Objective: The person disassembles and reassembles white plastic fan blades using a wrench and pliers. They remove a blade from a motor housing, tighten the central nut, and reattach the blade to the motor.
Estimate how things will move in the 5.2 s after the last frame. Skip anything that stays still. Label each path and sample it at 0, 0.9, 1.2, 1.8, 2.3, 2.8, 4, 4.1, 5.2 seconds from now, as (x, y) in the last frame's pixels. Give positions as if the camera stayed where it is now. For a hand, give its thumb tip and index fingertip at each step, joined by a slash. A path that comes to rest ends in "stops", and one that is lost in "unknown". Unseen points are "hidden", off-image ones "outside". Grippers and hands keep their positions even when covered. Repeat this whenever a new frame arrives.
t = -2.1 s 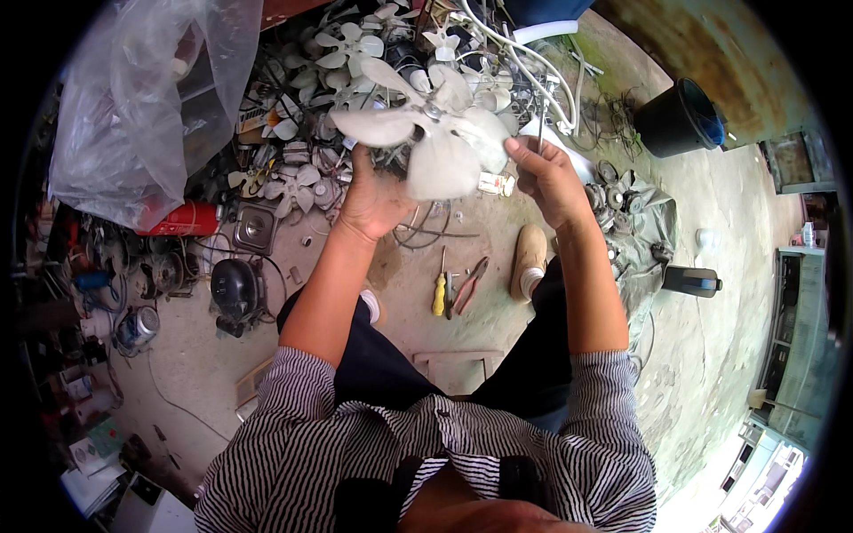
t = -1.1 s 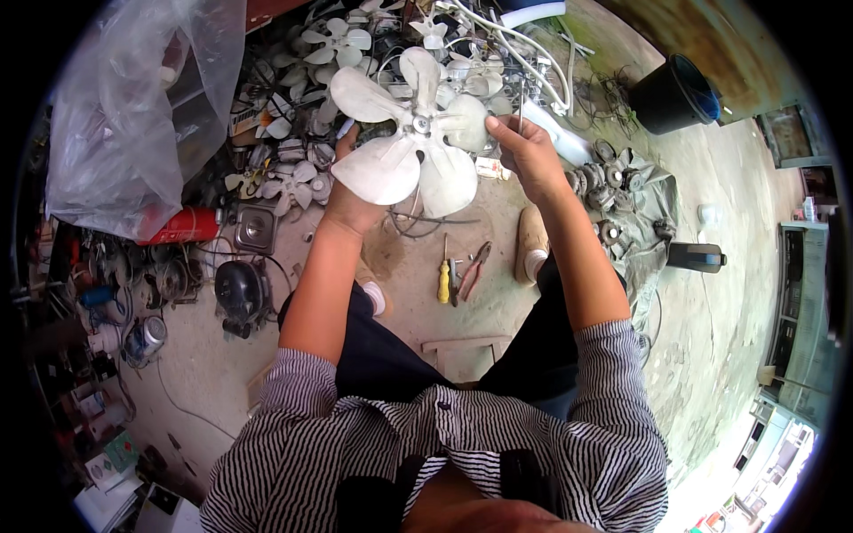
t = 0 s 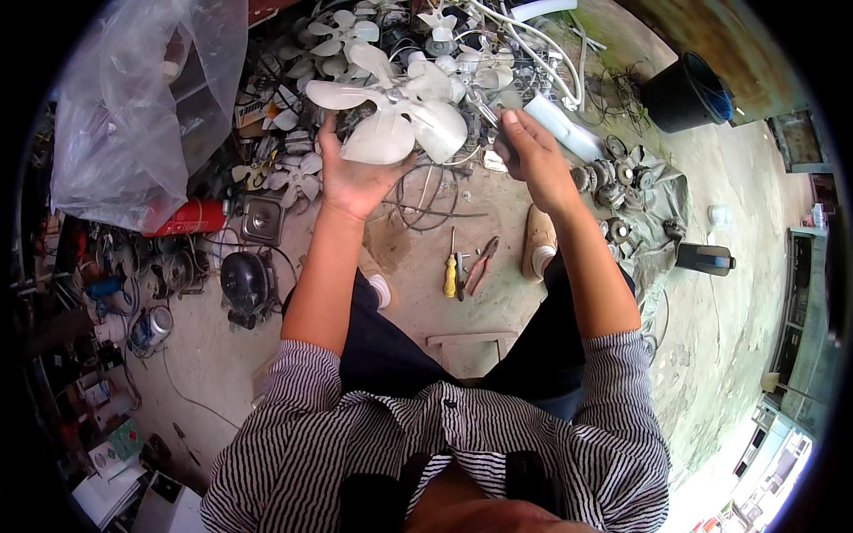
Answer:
white five-blade fan with motor: (388, 107) (417, 121) (417, 122) (421, 123) (425, 132) (423, 131) (425, 132) (423, 131) (406, 131)
small silver wrench: (493, 123) (468, 138) (462, 147) (464, 151) (464, 158) (459, 153) (460, 150) (458, 148) (452, 146)
left hand: (326, 115)/(387, 106) (402, 135)/(419, 123) (404, 138)/(418, 125) (414, 148)/(412, 121) (420, 159)/(418, 130) (442, 159)/(434, 144) (454, 158)/(448, 151) (453, 158)/(448, 151) (428, 154)/(418, 141)
right hand: (506, 115)/(489, 123) (480, 138)/(464, 157) (468, 143)/(459, 162) (471, 146)/(462, 168) (466, 149)/(458, 174) (462, 150)/(456, 173) (466, 155)/(474, 185) (465, 155)/(474, 185) (470, 151)/(467, 171)

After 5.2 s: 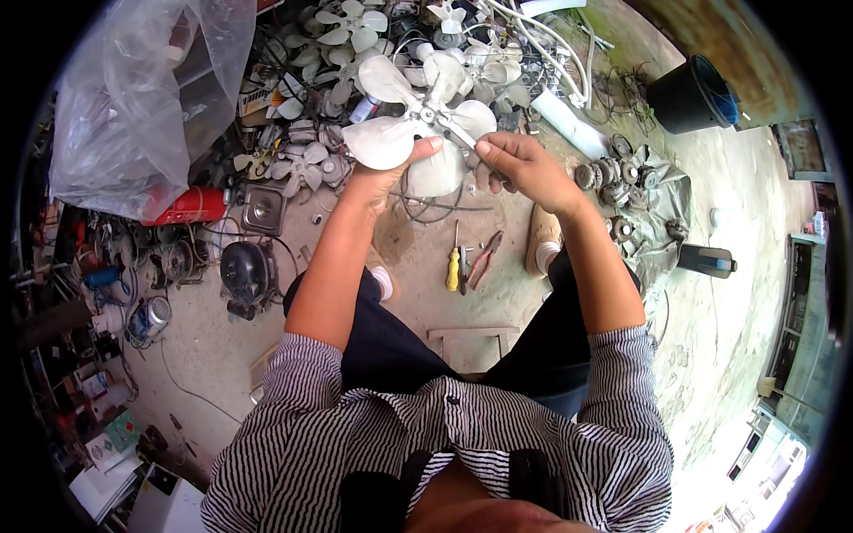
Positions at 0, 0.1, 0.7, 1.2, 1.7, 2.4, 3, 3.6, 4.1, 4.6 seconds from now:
white five-blade fan with motor: (418, 120) (420, 120) (423, 117) (427, 126) (429, 123) (423, 118) (433, 129) (422, 120) stops
small silver wrench: (465, 137) (462, 140) (457, 151) (473, 138) (495, 118) (456, 151) (487, 129) (460, 153) stops
left hand: (441, 144)/(430, 131) (442, 144)/(430, 129) (446, 147)/(400, 107) (446, 164)/(398, 107) (454, 152)/(442, 135) (447, 149)/(406, 104) (451, 164)/(433, 135) (446, 145)/(430, 124) (447, 146)/(375, 99) (447, 154)/(391, 99)
right hand: (484, 142)/(480, 163) (475, 149)/(468, 168) (459, 151)/(448, 170) (481, 145)/(480, 157) (506, 125)/(501, 145) (460, 150)/(450, 164) (498, 127)/(497, 132) (464, 152)/(452, 166) (459, 150)/(437, 157) (463, 152)/(452, 166)

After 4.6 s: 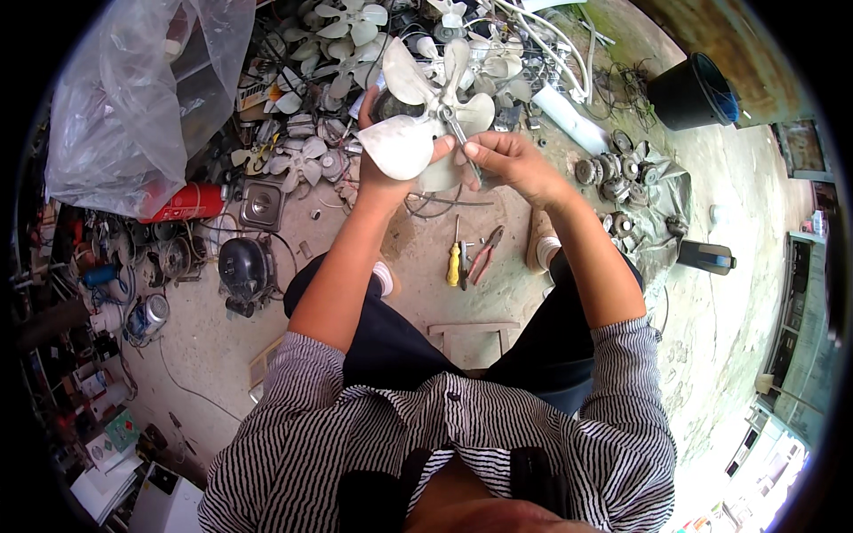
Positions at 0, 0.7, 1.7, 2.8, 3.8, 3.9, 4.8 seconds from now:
white five-blade fan with motor: (425, 112) (424, 111) (426, 110) (439, 130) (429, 112) stops
small silver wrench: (462, 144) (471, 137) (459, 147) (487, 133) (466, 141) (465, 146) (472, 142)
left hand: (451, 148)/(394, 92) (449, 137)/(432, 116) (451, 140)/(371, 89) (455, 167)/(411, 102) (454, 140)/(410, 99) (454, 143)/(403, 96) (449, 137)/(435, 120)
right hand: (467, 147)/(456, 161) (477, 135)/(464, 151) (464, 145)/(441, 152) (496, 134)/(497, 132) (469, 143)/(455, 157) (467, 146)/(455, 161) (478, 141)/(464, 153)

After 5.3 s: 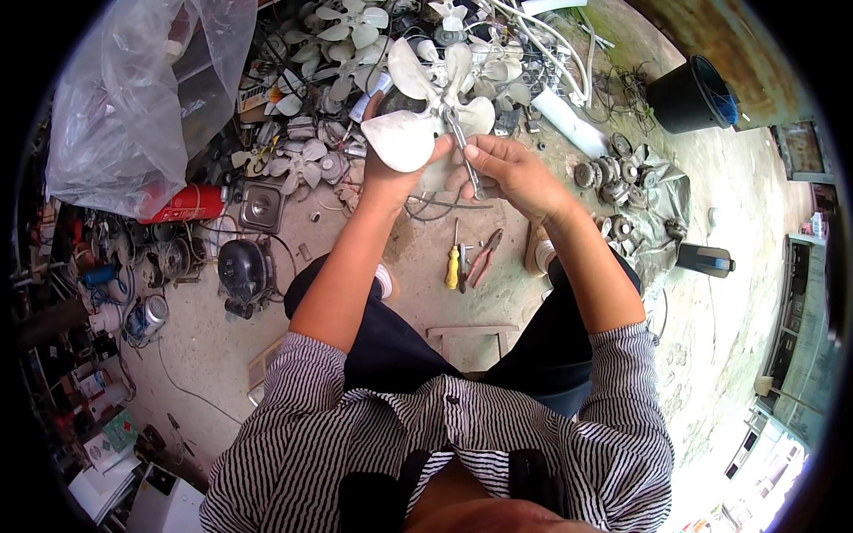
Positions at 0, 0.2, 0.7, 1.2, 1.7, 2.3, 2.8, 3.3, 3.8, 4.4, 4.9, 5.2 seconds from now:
white five-blade fan with motor: (428, 111) (430, 111) (435, 131) (425, 113) (430, 109) (441, 133) (429, 112) stops
small silver wrench: (465, 152) (463, 152) (486, 137) (471, 143) (464, 152) (487, 140) (473, 148) (471, 153) (469, 157) (472, 152) (492, 128) (481, 154)
left hand: (450, 144)/(393, 95) (452, 147)/(390, 92) (451, 168)/(418, 111) (451, 141)/(427, 112) (454, 145)/(396, 95) (458, 165)/(415, 105) (452, 142)/(436, 122) (455, 147)/(392, 94) (456, 146)/(390, 88) (456, 150)/(381, 88) (460, 150)/(402, 96) (456, 144)/(403, 101)
right hand: (467, 147)/(452, 160) (465, 149)/(452, 163) (494, 139)/(490, 144) (476, 143)/(462, 158) (467, 147)/(452, 162) (493, 137)/(493, 149) (475, 141)/(458, 155) (474, 139)/(448, 153) (472, 146)/(450, 158) (473, 150)/(460, 164) (497, 134)/(490, 139) (480, 140)/(462, 153)

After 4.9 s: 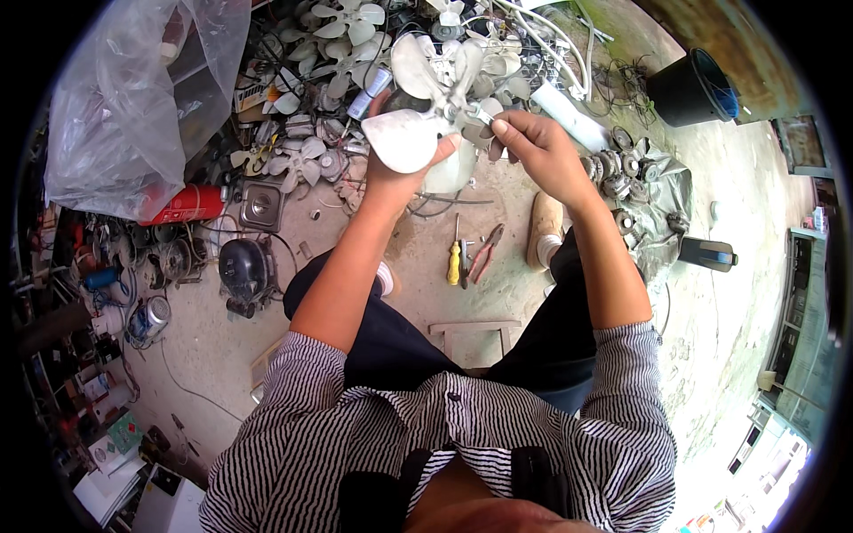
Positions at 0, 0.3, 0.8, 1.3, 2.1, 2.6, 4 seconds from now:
white five-blade fan with motor: (431, 112) (432, 108) (433, 111) (432, 116) (433, 109) (432, 113) (431, 78)
small silver wrench: (490, 123) (480, 148) (473, 152) (478, 137) (476, 149) (478, 137) (466, 105)
left hand: (459, 145)/(399, 92) (455, 139)/(401, 97) (455, 139)/(378, 89) (459, 151)/(393, 85) (457, 141)/(405, 94) (452, 156)/(402, 87) (457, 107)/(423, 76)
right hand: (496, 129)/(489, 134) (479, 134)/(460, 148) (474, 131)/(449, 147) (479, 138)/(472, 152) (474, 133)/(455, 149) (478, 140)/(473, 155) (471, 103)/(454, 122)

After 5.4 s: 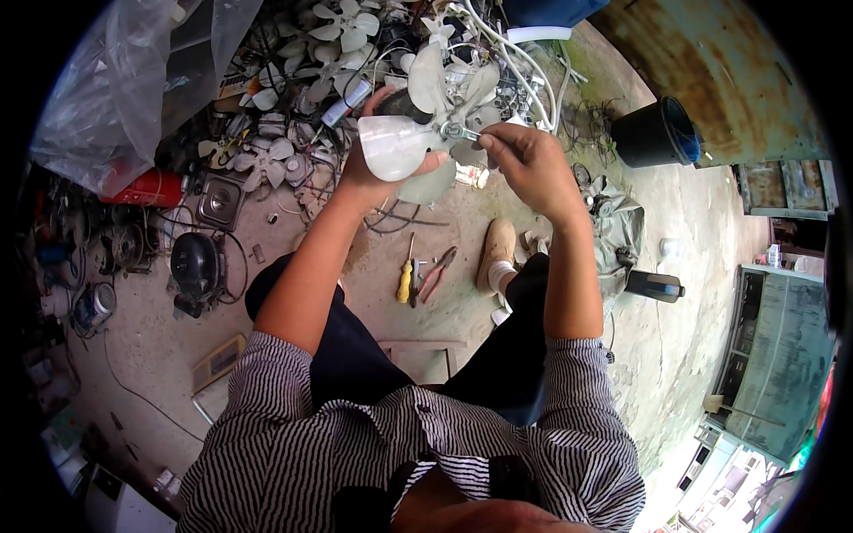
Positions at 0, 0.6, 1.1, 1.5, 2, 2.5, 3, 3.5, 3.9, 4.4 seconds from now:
white five-blade fan with motor: (429, 125) (412, 107) (411, 107) (419, 121) (416, 109) (412, 108) (425, 122) (420, 112) (416, 108) (425, 119)
small silver wrench: (476, 137) (452, 143) (446, 132) (468, 131) (466, 127) (452, 130) (473, 132) (463, 126) (452, 135) (470, 133)
left hand: (444, 159)/(405, 100) (433, 135)/(419, 119) (430, 135)/(424, 120) (439, 155)/(405, 106) (434, 135)/(420, 116) (433, 133)/(417, 118) (440, 158)/(411, 114) (437, 139)/(416, 118) (434, 136)/(415, 117) (434, 156)/(408, 114)
right hand: (483, 141)/(482, 141) (460, 143)/(443, 154) (454, 137)/(439, 149) (481, 137)/(476, 135) (475, 125)/(461, 141) (460, 131)/(446, 145) (485, 134)/(484, 133) (474, 130)/(465, 144) (458, 132)/(445, 148) (477, 139)/(475, 141)

